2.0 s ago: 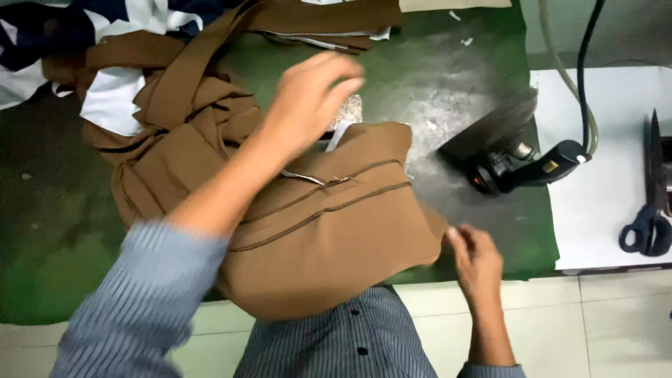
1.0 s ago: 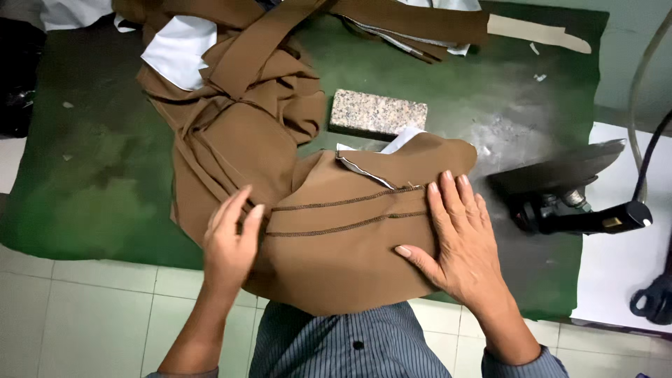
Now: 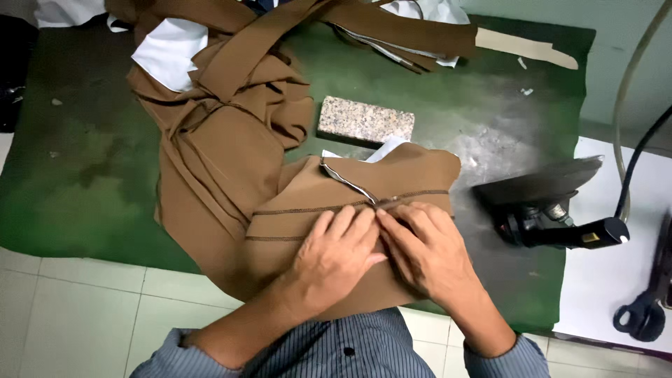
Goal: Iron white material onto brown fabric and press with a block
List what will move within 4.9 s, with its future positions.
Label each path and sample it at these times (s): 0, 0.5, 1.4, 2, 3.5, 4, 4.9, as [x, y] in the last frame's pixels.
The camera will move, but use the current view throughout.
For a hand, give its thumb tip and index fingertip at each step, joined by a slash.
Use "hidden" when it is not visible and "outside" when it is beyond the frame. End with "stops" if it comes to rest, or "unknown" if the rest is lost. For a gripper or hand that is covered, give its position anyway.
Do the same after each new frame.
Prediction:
brown fabric garment: [286, 202] [274, 194] [285, 194] [257, 206] stops
white cloth piece: [430, 12] [430, 12] [430, 12] [422, 5] [372, 197] [373, 217] [303, 202]
black steam iron: [546, 205] [546, 205] [546, 205] [546, 205] [546, 205] [546, 205] [464, 221]
left hand: [388, 256]/[378, 223] [369, 258]/[366, 236] [388, 252]/[380, 213] [391, 272]/[383, 219] [226, 224]/[232, 195] [314, 199]/[337, 192] [364, 262]/[352, 238]
right hand: [381, 232]/[376, 216] [372, 249]/[371, 215] [387, 240]/[385, 224] [429, 26]/[433, 18] [649, 211]/outside [531, 205]/[566, 181] [456, 223]/[498, 198]

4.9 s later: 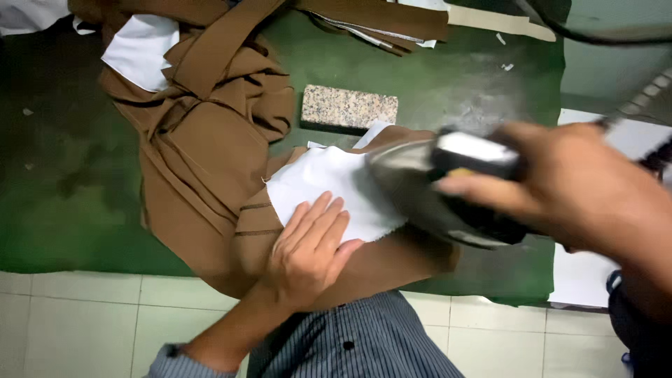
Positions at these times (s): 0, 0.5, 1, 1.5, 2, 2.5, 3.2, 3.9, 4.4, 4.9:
black steam iron: [457, 189] [394, 192] [359, 191] [330, 196] [344, 197] [325, 203] [410, 168] [431, 157] [409, 177] [370, 210]
left hand: [361, 239]/[347, 217] [319, 265]/[282, 213] [243, 231]/[257, 229] [245, 222]/[253, 241] [254, 219]/[265, 225] [184, 230]/[180, 209] [416, 308]/[432, 250] [405, 314]/[434, 256] [406, 299]/[436, 274] [404, 308]/[416, 293]
right hand: [448, 188]/[488, 162] [333, 225]/[389, 194] [296, 229]/[348, 192] [259, 225]/[294, 175] [291, 243]/[343, 203] [256, 234]/[297, 203] [375, 143]/[412, 138] [394, 116]/[443, 109] [334, 204]/[391, 165] [351, 234]/[348, 220]

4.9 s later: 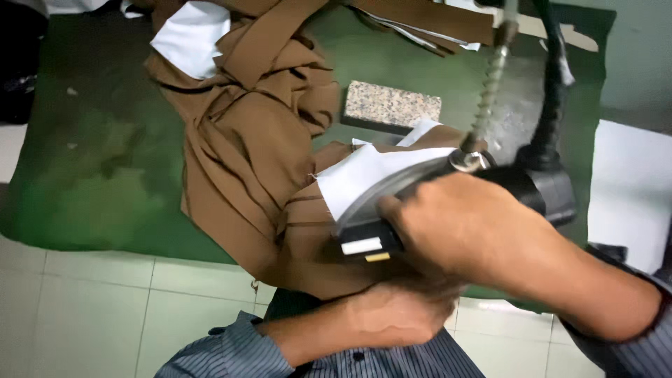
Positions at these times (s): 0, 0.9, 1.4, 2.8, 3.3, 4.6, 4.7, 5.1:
white cloth piece: [362, 176] [362, 176] [362, 176] [377, 201] [432, 189] [442, 216] stops
black steam iron: [441, 210] [393, 165] [416, 189] [479, 189] [509, 184] [463, 159] [445, 155] [427, 151]
left hand: [448, 308]/[458, 295] [429, 328]/[459, 280] [446, 326]/[435, 309] [349, 152]/[354, 140] [443, 156]/[436, 144] [411, 235]/[407, 214] [406, 231]/[402, 209] [408, 186]/[392, 197]
right hand: [412, 232]/[408, 218] [358, 147]/[366, 148] [350, 190]/[386, 182] [464, 162]/[483, 165] [485, 146]/[502, 150] [446, 139]/[453, 129] [423, 133]/[427, 117] [395, 129]/[402, 121]

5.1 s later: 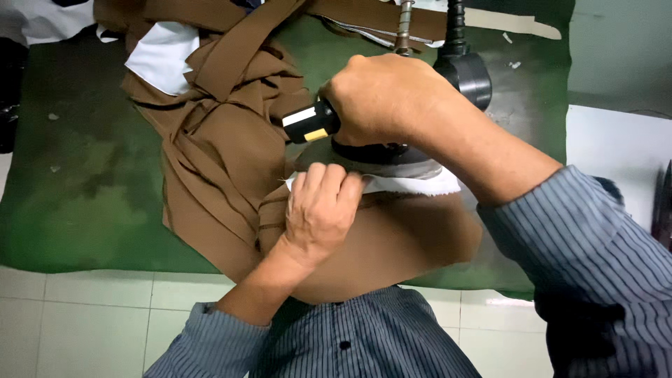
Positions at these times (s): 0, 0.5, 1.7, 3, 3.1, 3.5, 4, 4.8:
black steam iron: [378, 142] [380, 144] [394, 154] [397, 208] [398, 210] [439, 191] [487, 190] [528, 211]
speckled stone block: [333, 99] [333, 99] [333, 99] [333, 99] [333, 99] [379, 79] [467, 30] [473, 181]
left hand: [362, 176]/[349, 189] [386, 218]/[381, 203] [362, 233]/[341, 232] [311, 112]/[309, 113] [328, 112]/[331, 99] [367, 134]/[393, 99] [335, 160]/[352, 102] [378, 218]/[402, 177]
right hand: [343, 123]/[353, 115] [353, 120]/[361, 119] [374, 126]/[383, 131] [353, 222]/[367, 215] [363, 222]/[369, 218] [428, 208]/[433, 197] [484, 162]/[493, 178] [529, 182]/[530, 186]

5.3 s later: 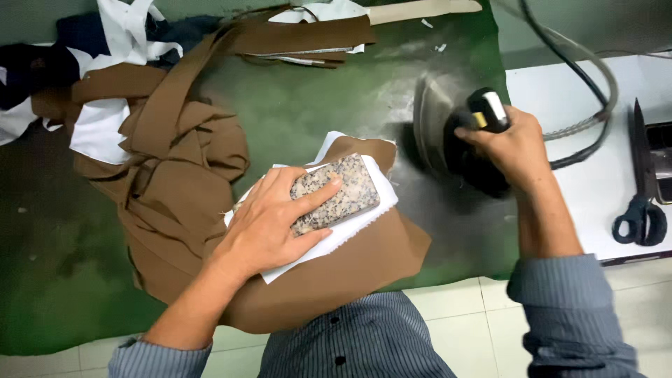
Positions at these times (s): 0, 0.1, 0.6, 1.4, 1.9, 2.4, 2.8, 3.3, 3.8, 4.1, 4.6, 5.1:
brown fabric garment: [210, 226] [210, 226] [210, 226] [210, 226] [210, 226] [263, 224] [251, 224] [211, 237] [237, 240] [200, 243] [159, 245] [146, 255]
white cloth piece: [336, 235] [336, 235] [336, 235] [336, 235] [333, 205] [378, 172] stops
black steam iron: [467, 142] [467, 125] [468, 138] [459, 139] stops
speckled stone block: [328, 195] [337, 185] [369, 162] [274, 109] [265, 121] stops
left hand: [326, 232]/[339, 185] [335, 226]/[343, 177] [362, 206]/[374, 161] [289, 132]/[290, 96] [320, 125]/[320, 136] [358, 145]/[349, 138] [277, 151]/[262, 146] [207, 233]/[191, 261] [199, 309]/[205, 297] [201, 234]/[220, 228] [182, 216]/[187, 222] [331, 260]/[307, 205]
right hand: [458, 132]/[478, 131] [468, 120]/[494, 124] [479, 142]/[488, 155] [445, 192]/[447, 188] [401, 163]/[404, 164] [435, 226]/[442, 217] [417, 199]/[387, 216] [441, 181]/[443, 191] [447, 273]/[450, 283] [434, 175]/[416, 217] [434, 156]/[438, 173] [412, 177]/[428, 158]

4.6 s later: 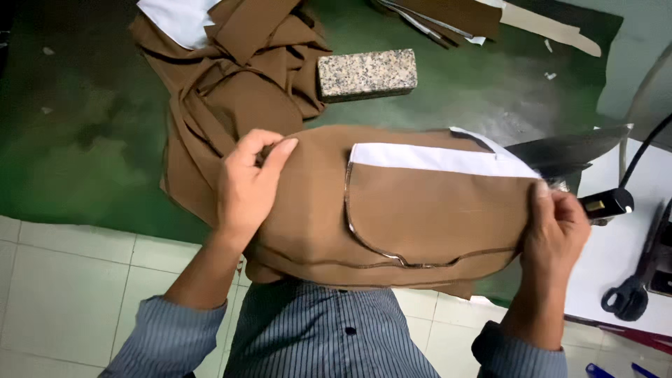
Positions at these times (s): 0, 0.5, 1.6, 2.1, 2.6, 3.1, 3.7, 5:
black steam iron: [567, 173] [567, 173] [517, 211] [430, 220] [359, 232] [467, 238] [482, 209] [573, 173]
left hand: [288, 143]/[285, 150] [418, 245]/[419, 184] [358, 233]/[349, 171] [229, 183]/[239, 136] [110, 198]/[169, 150] [333, 214]/[348, 164] [275, 207]/[289, 167] [351, 176]/[334, 152]
right hand: [542, 185]/[535, 200] [512, 195]/[532, 183] [543, 200]/[569, 206] [353, 248]/[414, 219] [275, 296]/[324, 246] [414, 305]/[456, 258] [461, 217]/[507, 199] [571, 166]/[594, 162]

